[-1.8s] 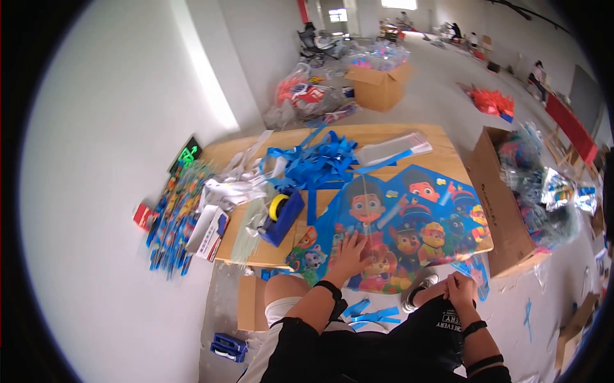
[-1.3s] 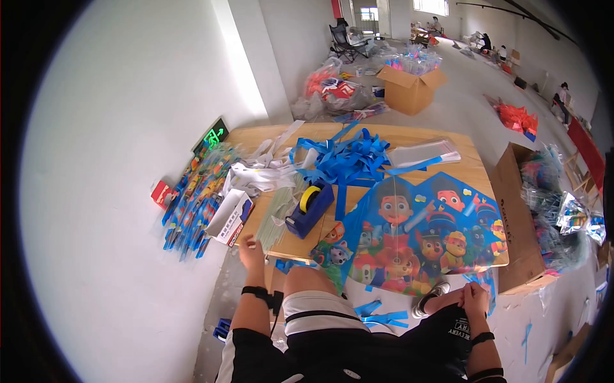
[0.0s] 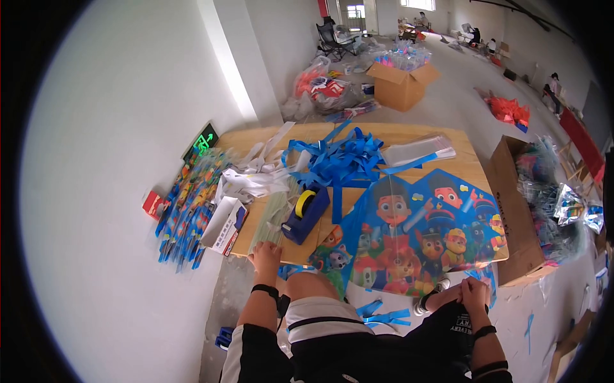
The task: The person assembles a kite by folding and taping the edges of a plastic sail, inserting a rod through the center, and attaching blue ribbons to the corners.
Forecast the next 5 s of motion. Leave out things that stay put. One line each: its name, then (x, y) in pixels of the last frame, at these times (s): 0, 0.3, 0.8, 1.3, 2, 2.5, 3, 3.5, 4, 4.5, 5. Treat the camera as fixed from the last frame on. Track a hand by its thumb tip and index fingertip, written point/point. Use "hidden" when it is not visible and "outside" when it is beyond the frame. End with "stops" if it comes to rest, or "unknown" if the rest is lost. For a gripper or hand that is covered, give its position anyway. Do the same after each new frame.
thin white kite rod: hidden hidden hidden (357, 295) (425, 272) (492, 267) (487, 264) (483, 258) (484, 258) (512, 255) (507, 287)
left hand: (280, 249)/(275, 248) (275, 250)/(269, 250) (245, 318)/(247, 317) (328, 304)/(329, 300) (354, 275)/(353, 261) (212, 229)/(212, 231) (218, 236)/(220, 235) (219, 239)/(220, 233) (216, 226)/(219, 222) (264, 217)/(268, 210) (439, 275)/(444, 270)
right hand: (463, 280)/(461, 288) (464, 281)/(462, 289) (465, 279)/(463, 287) (391, 304)/(388, 285) (410, 292)/(412, 289) (463, 305)/(461, 301) (458, 303)/(456, 300) (456, 299)/(454, 295) (457, 299)/(456, 297) (468, 283)/(467, 282) (473, 297)/(474, 298)

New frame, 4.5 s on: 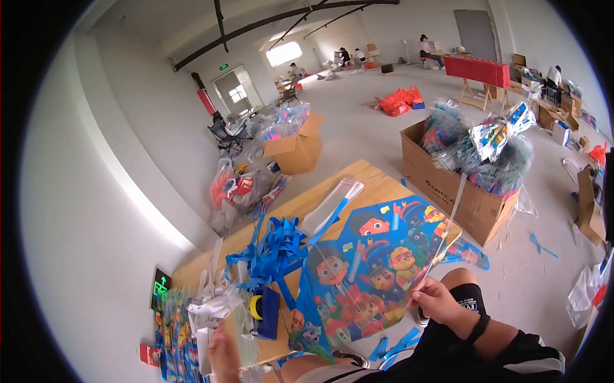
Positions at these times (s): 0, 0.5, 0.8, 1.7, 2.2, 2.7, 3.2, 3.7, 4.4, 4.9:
thin white kite rod: (440, 247) (441, 284) (442, 294) (483, 280) (443, 257) (426, 282) (365, 285) (361, 265) (393, 247) (389, 237)
left hand: (227, 336)/(227, 329) (370, 314)/(368, 310) (374, 318)/(370, 313) (378, 328)/(372, 322) (392, 331)/(388, 326) (399, 338)/(397, 334) (383, 320)/(380, 318) (378, 284)/(375, 284) (382, 258)/(380, 247) (388, 248)/(382, 235)
right hand: (413, 297)/(412, 296) (407, 316)/(407, 317) (414, 314)/(417, 311) (415, 312)/(418, 306) (409, 311)/(408, 304) (405, 325)/(396, 329) (400, 347)/(402, 350) (416, 309)/(417, 313) (427, 239)/(426, 239) (400, 253)/(398, 236)

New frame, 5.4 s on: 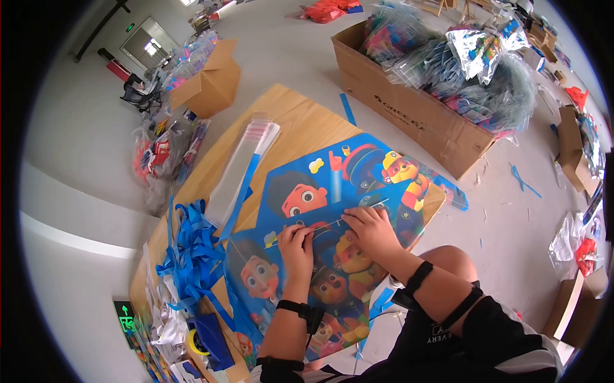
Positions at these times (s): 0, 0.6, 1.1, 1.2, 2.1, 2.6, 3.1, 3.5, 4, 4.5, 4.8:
thin white kite rod: (328, 224) (331, 222) (337, 218) (337, 217) (336, 210) stops
left hand: (312, 234)/(312, 229) (319, 236)/(319, 227) (322, 237)/(322, 223) (323, 237)/(321, 223) (324, 237)/(321, 222) (324, 237)/(321, 222) (325, 229)/(321, 215) (335, 218)/(331, 208) (320, 237)/(309, 221) (321, 237)/(309, 220) unknown
right hand: (350, 234)/(345, 218) (342, 223)/(340, 217) (334, 225)/(332, 217) (335, 225)/(332, 216) (366, 222)/(362, 202) stops

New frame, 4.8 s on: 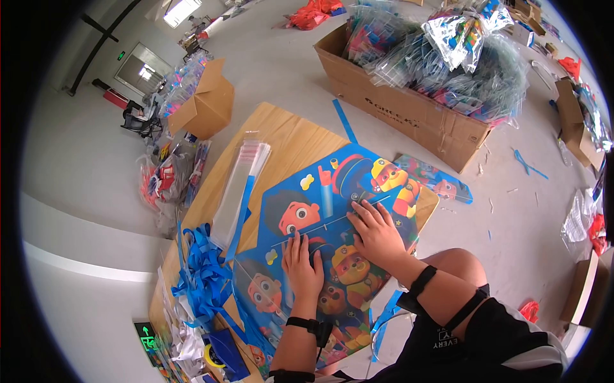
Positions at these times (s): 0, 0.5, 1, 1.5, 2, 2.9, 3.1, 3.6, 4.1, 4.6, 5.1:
strip of clear tape: hidden hidden hidden hidden hidden outside (228, 382) (230, 377) outside outside (388, 362)
right hand: (358, 235)/(352, 215) (364, 230)/(353, 210) (345, 311)/(321, 308) (423, 356)/(407, 351) outside/(392, 381) outside outside (234, 380)/outside outside outside (452, 318)/(462, 302)

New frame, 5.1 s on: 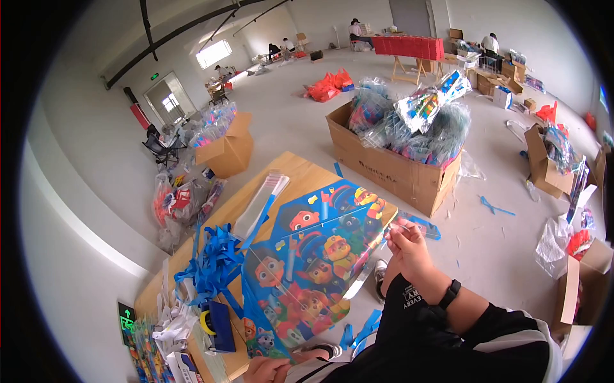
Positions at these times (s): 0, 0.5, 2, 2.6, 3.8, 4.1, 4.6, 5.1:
strip of clear tape: (363, 275) (372, 261) (319, 263) (321, 221) stops
left hand: (285, 366)/(280, 363) (280, 368)/(278, 362) (239, 293)/(238, 291) (263, 241)/(261, 245) (267, 241)/(265, 247) stops
right hand: (395, 230)/(400, 222) (396, 229)/(396, 220) (395, 221)/(395, 221) (371, 201)/(375, 201) (369, 206)/(373, 206) (369, 206)/(373, 206) (369, 206)/(373, 205) (370, 207)/(377, 200)

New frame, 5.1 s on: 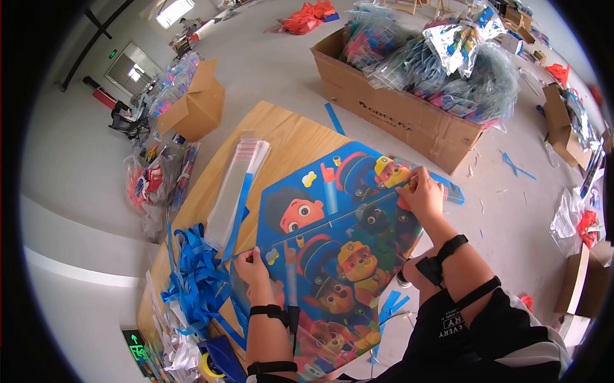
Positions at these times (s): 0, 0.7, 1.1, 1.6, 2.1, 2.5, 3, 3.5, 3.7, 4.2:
strip of clear tape: (329, 221) (329, 222) (328, 222) (331, 221) (331, 220) (333, 219) (346, 214) (347, 214) (344, 214) (340, 216)
blue cartoon-printed kite sail: (339, 280) (339, 280) (339, 280) (339, 280) (338, 280) (343, 274) (347, 268) stops
left hand: (256, 248)/(253, 253) (257, 247)/(252, 253) (255, 248)/(251, 252) (256, 251)/(253, 252) (263, 248)/(259, 241) (381, 219)/(383, 211) (390, 211)/(394, 198) stops
right hand: (401, 191)/(411, 181) (384, 211)/(382, 186) (388, 212)/(393, 181) (401, 195)/(398, 188) (407, 187)/(400, 180) (420, 183)/(414, 177) (420, 185)/(413, 181) (411, 193)/(408, 191) (406, 190)/(409, 171) (405, 190)/(404, 173)

